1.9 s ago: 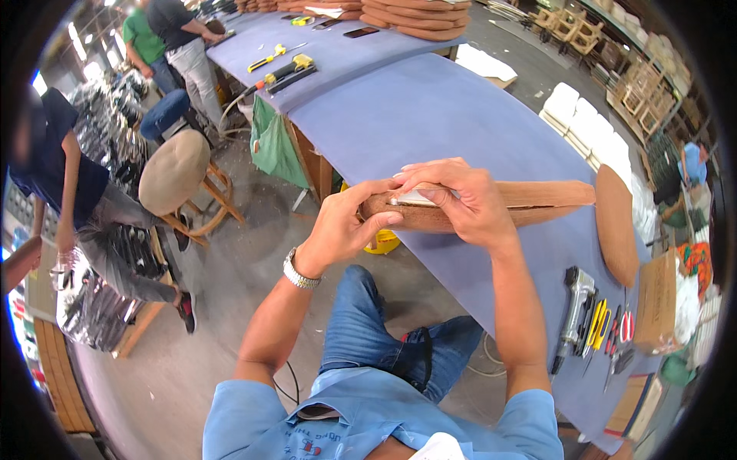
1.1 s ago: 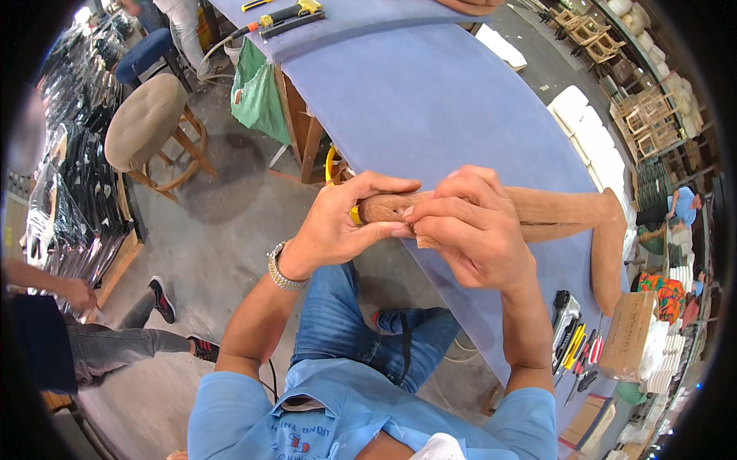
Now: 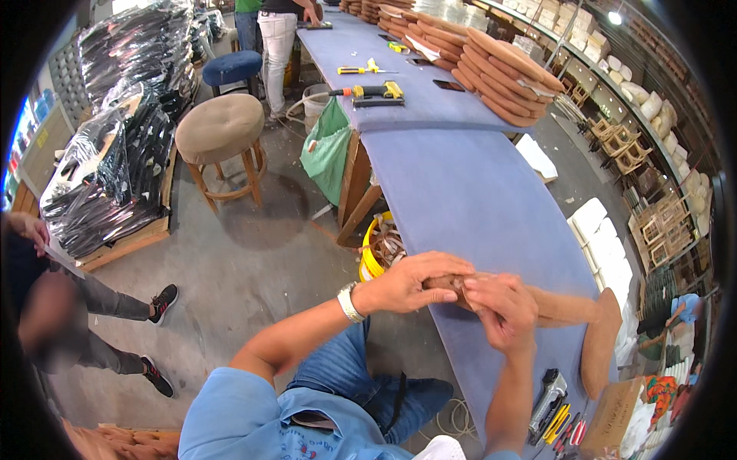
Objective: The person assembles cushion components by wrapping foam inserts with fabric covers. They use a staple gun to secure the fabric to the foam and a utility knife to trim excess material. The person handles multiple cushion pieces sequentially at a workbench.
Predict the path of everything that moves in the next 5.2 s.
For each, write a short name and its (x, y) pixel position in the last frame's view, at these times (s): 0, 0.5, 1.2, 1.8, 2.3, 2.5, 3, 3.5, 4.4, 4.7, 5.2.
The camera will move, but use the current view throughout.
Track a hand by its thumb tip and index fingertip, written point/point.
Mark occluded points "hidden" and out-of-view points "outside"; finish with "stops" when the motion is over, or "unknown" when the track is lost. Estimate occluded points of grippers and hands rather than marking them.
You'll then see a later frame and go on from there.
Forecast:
brown fabric-covered cushion: (518, 301) (479, 314) (485, 311) (587, 255) (578, 283) (584, 279) (575, 277) (547, 306) (463, 292) (340, 243) (131, 260)
left hand: (452, 299)/(468, 273) (429, 257)/(435, 244) (436, 248)/(424, 231) (509, 158)/(502, 160) (539, 265)/(531, 272) (548, 269)/(538, 271) (572, 271)/(562, 260) (500, 312)/(488, 309) (344, 243)/(339, 269) (235, 252)/(246, 269) (106, 328)/(125, 327)
right hand: (471, 303)/(473, 291) (544, 344)/(558, 333) (535, 370)/(540, 358) (558, 380)/(579, 363) (502, 344)/(535, 318) (523, 326)/(554, 307) (564, 254)/(572, 253) (584, 292)/(574, 286) (543, 320)/(531, 308) (475, 238)/(478, 233) (226, 185)/(239, 188)

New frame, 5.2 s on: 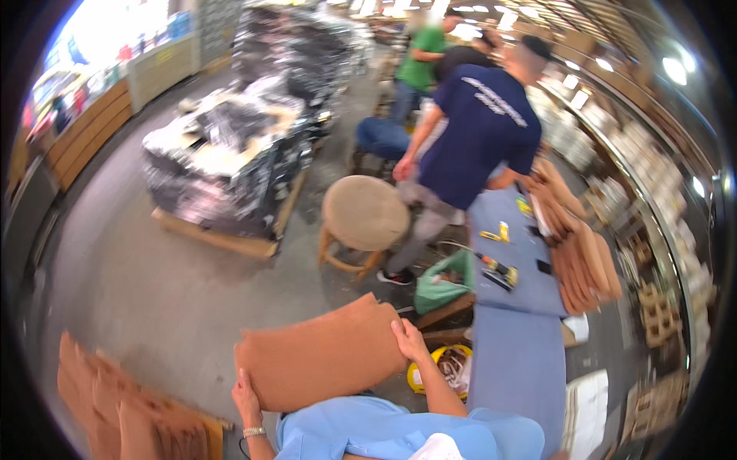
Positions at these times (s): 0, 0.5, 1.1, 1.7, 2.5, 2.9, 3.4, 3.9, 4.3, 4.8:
brown fabric-covered cushion: (322, 356) (201, 325) (97, 346) (68, 389) (117, 422) (117, 428) (117, 428) hidden hidden hidden
left hand: (244, 366)/(255, 366) (172, 356)/(182, 366) (122, 395)/(125, 393) (154, 420)/(167, 416) (163, 422)/(180, 426) (141, 284)/(148, 285) (146, 267)/(148, 271) (143, 277)/(144, 282) (155, 306)/(158, 310) (189, 320)/(201, 324)
right hand: (398, 323)/(400, 322) (256, 259)/(262, 255) (106, 258)/(107, 265) (59, 362)/(65, 366) (106, 408)/(110, 408) (149, 434)/(153, 439) (195, 415)/(200, 423) (216, 412)/(219, 418) (226, 421)/(227, 423) (230, 448)/(229, 447)

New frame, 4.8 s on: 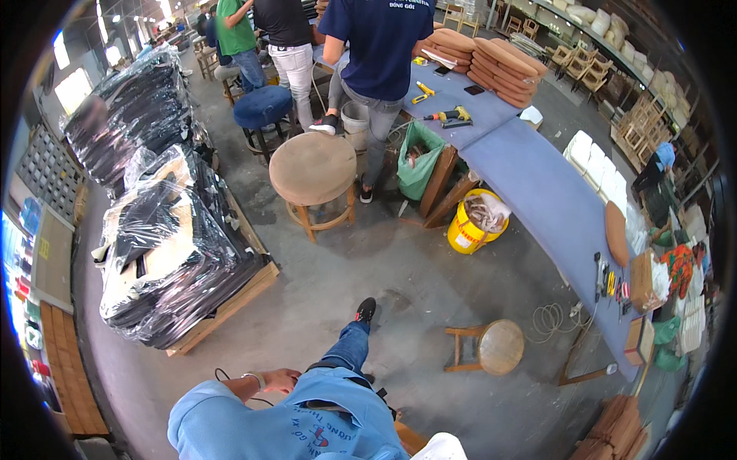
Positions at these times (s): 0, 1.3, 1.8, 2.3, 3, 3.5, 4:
brown fabric-covered cushion with white lining: (503, 58) (503, 58) (503, 58) (503, 58) (503, 58) (501, 59) (548, 89)
left hand: (301, 389)/(307, 380) (578, 87)/(595, 74) unknown
right hand: (432, 421)/(430, 422) (554, 242)/(551, 241) (560, 247)/(559, 244) (559, 246)/(558, 244) (518, 180)/(522, 177) (517, 190)/(521, 187) (533, 188)/(532, 186)

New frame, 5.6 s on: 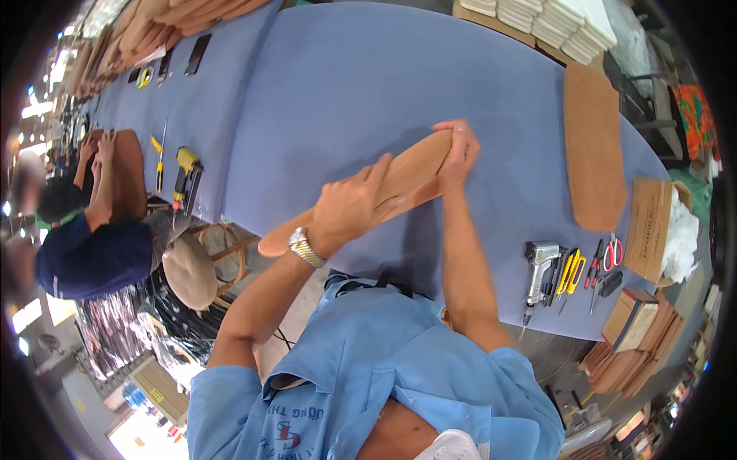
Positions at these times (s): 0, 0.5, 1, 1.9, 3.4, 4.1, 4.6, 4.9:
brown fabric-covered cushion with white lining: (368, 193) (366, 202) (371, 200) (316, 295) (349, 211) (344, 174) (350, 224) (347, 228)
left hand: (401, 203)/(383, 160) (448, 187)/(444, 146) (307, 252)/(283, 228) (307, 328)/(259, 245) (296, 228)/(286, 140) (241, 108)/(286, 71) (326, 189)/(301, 116) (308, 162)/(294, 116)
right hand: (459, 124)/(439, 128) (475, 133)/(453, 138) (467, 130)/(455, 126) (351, 184)/(344, 187) (404, 124)/(393, 62) (337, 86)/(352, 24) (358, 184)/(325, 109) (326, 149)/(325, 111)

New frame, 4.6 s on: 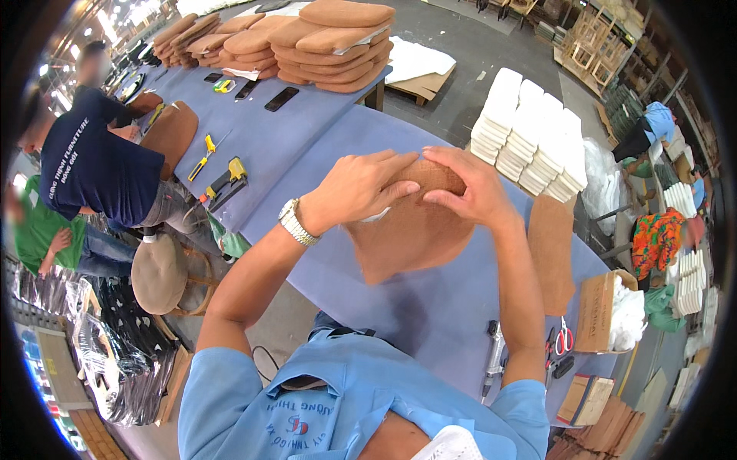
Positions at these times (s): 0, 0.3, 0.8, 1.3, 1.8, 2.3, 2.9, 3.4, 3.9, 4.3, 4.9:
brown fabric-covered cushion with white lining: (412, 219) (410, 219) (417, 228) (402, 218) (381, 221) (323, 245) (340, 249) (425, 225) (339, 241) (311, 254) (376, 260)
left hand: (413, 191)/(412, 157) (412, 174)/(412, 154) (406, 167)/(399, 167) (380, 177)/(373, 156) (374, 199)/(339, 172) (269, 223)/(255, 211) (210, 248)/(232, 237) (357, 217)/(358, 180) (291, 244)/(291, 214) (238, 261)/(254, 233) (350, 247)/(344, 243)
right hand: (425, 197)/(428, 156) (419, 174)/(426, 158) (421, 172)/(434, 180) (408, 174)/(415, 170) (394, 142)/(385, 179) (409, 230)/(391, 240) (440, 218)/(428, 213) (368, 243)/(366, 222) (381, 238)/(405, 191) (361, 236)/(346, 221) (388, 222)/(384, 228)

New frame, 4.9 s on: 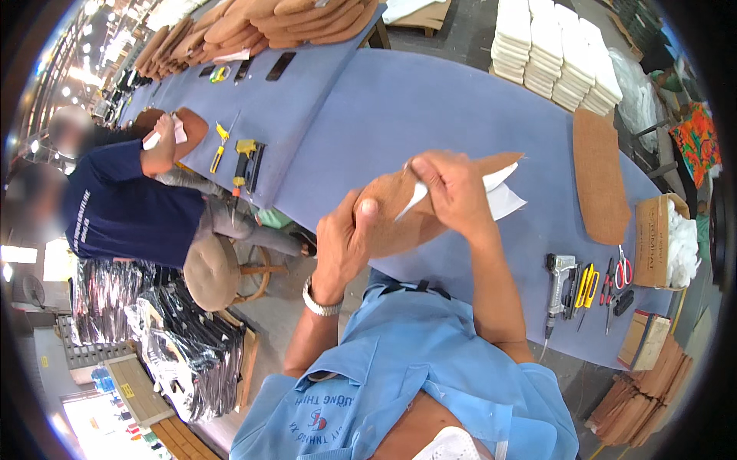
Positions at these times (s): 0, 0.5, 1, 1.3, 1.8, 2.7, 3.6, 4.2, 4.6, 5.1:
brown fabric-covered cushion with white lining: (409, 207) (429, 174) (434, 158) (429, 165) (417, 169) (455, 254) (423, 201) (453, 228) (429, 224) (435, 219)
left hand: (376, 198)/(372, 193) (419, 156)/(410, 140) (422, 163)/(400, 115) (412, 201)/(388, 156) (387, 181)/(382, 169) (410, 252)/(410, 223) (376, 167)/(376, 136) (469, 174)/(447, 150) (432, 183)/(416, 168) (449, 164)/(435, 124)
right hand: (413, 161)/(411, 168) (437, 126)/(431, 138) (463, 108)/(458, 120) (485, 108)/(476, 122) (466, 116)/(461, 121) (498, 265)/(493, 251) (449, 190)/(453, 168) (459, 162)/(463, 142) (450, 146)/(454, 139) (450, 143)/(449, 124)

